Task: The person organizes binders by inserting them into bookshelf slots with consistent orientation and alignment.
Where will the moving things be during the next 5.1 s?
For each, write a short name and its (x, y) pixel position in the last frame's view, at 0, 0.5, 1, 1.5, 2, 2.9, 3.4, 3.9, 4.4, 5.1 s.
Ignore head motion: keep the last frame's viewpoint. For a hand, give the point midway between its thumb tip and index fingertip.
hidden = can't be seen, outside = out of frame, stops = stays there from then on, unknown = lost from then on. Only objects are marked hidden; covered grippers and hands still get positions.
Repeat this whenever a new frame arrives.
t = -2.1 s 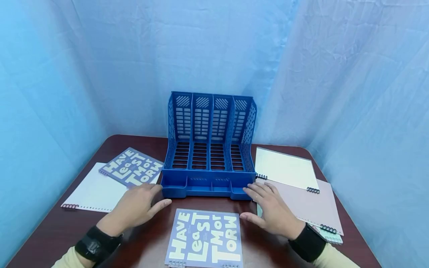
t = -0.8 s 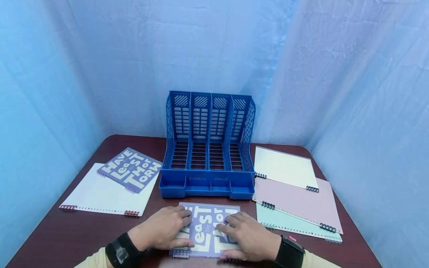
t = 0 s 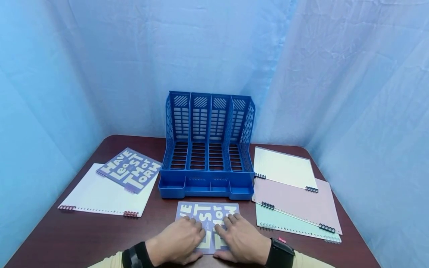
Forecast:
purple lettered notebook: (208, 227) (208, 226) (209, 221) (212, 217) (215, 214) (234, 183) (252, 160) (265, 143) (257, 135) (252, 140)
left hand: (204, 245) (201, 246) (198, 233) (189, 212) (200, 203) (176, 157) (164, 156) (165, 168) stops
right hand: (215, 239) (219, 247) (224, 242) (228, 232) (228, 227) (243, 202) (256, 192) (262, 172) (255, 159) (253, 156)

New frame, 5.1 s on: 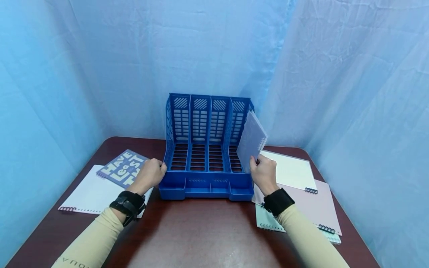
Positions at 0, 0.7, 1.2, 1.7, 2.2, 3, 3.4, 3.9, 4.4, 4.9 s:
white notebook with black rings: (290, 170) (290, 170) (290, 170) (290, 170) (290, 170) (290, 170) (290, 170) (290, 170) (275, 168) (278, 175)
left hand: (165, 170) (166, 170) (166, 170) (165, 169) (168, 159) (222, 180) (245, 191) (268, 200) (280, 199) (276, 198)
right hand: (252, 157) (252, 163) (251, 164) (252, 168) (261, 171) (278, 177) (282, 180) (286, 183) (285, 187) (284, 198)

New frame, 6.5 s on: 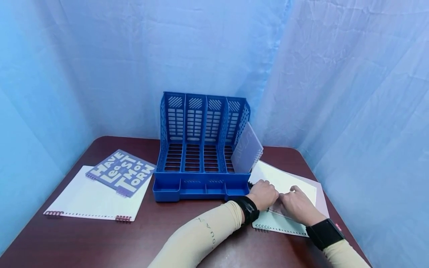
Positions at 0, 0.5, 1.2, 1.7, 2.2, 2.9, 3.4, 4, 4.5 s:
white notebook with black rings: (284, 181) (284, 182) (286, 177) (288, 165) (295, 161) (305, 139) (315, 124) (305, 113) (276, 119)
left hand: (273, 198) (276, 196) (286, 186) (298, 183) (284, 175) (239, 150) (186, 139) (161, 157) (161, 161)
right hand: (283, 203) (284, 203) (296, 197) (302, 186) (305, 180) (307, 174) (309, 167) (293, 155) (270, 155)

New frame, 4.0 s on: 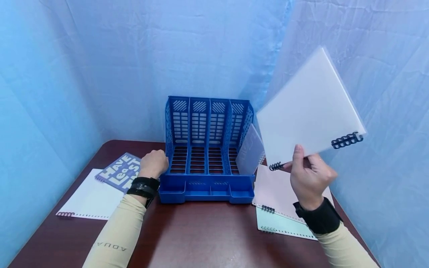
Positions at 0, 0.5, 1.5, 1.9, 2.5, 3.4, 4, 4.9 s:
white notebook with black rings: (308, 113) (279, 120) (247, 134) (244, 138) (249, 143) stops
left hand: (167, 159) (167, 163) (167, 162) (167, 162) (167, 162) (167, 161) (171, 158) (238, 184)
right hand: (297, 155) (274, 155) (251, 161) (249, 163) (253, 170) (256, 172) (268, 176) (286, 200)

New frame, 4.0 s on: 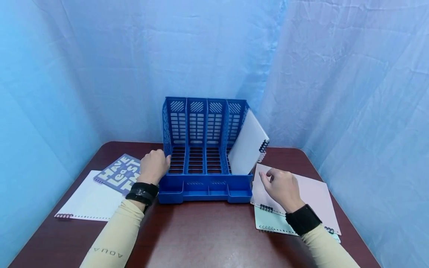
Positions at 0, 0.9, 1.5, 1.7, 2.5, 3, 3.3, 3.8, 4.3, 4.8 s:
pink notebook with black rings: (304, 197) (304, 197) (304, 197) (278, 191) (280, 190) (280, 190) (281, 191) (282, 193) stops
left hand: (168, 158) (235, 183) (272, 204) (279, 208) (280, 210) (279, 212) (280, 213) (279, 212) (283, 210) (291, 205)
right hand: (265, 175) (284, 199) (293, 213) (292, 215) (290, 217) (293, 218) (293, 217) (296, 216) (298, 218) (304, 215)

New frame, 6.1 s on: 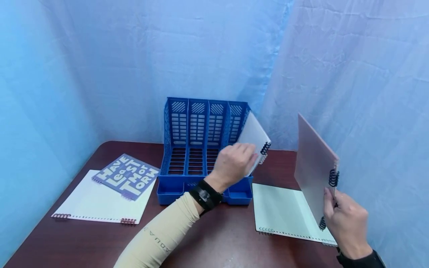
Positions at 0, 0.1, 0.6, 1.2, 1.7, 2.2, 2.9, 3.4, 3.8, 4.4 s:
pink notebook with black rings: (315, 170) (318, 162) (336, 140) (350, 114) (323, 104) (271, 112) (233, 127) (229, 136) stops
left hand: (257, 152) (243, 146) (195, 144) (166, 164) stops
right hand: (330, 199) (330, 196) (336, 184) (329, 169) (301, 162) (262, 161) (236, 160) (231, 162) stops

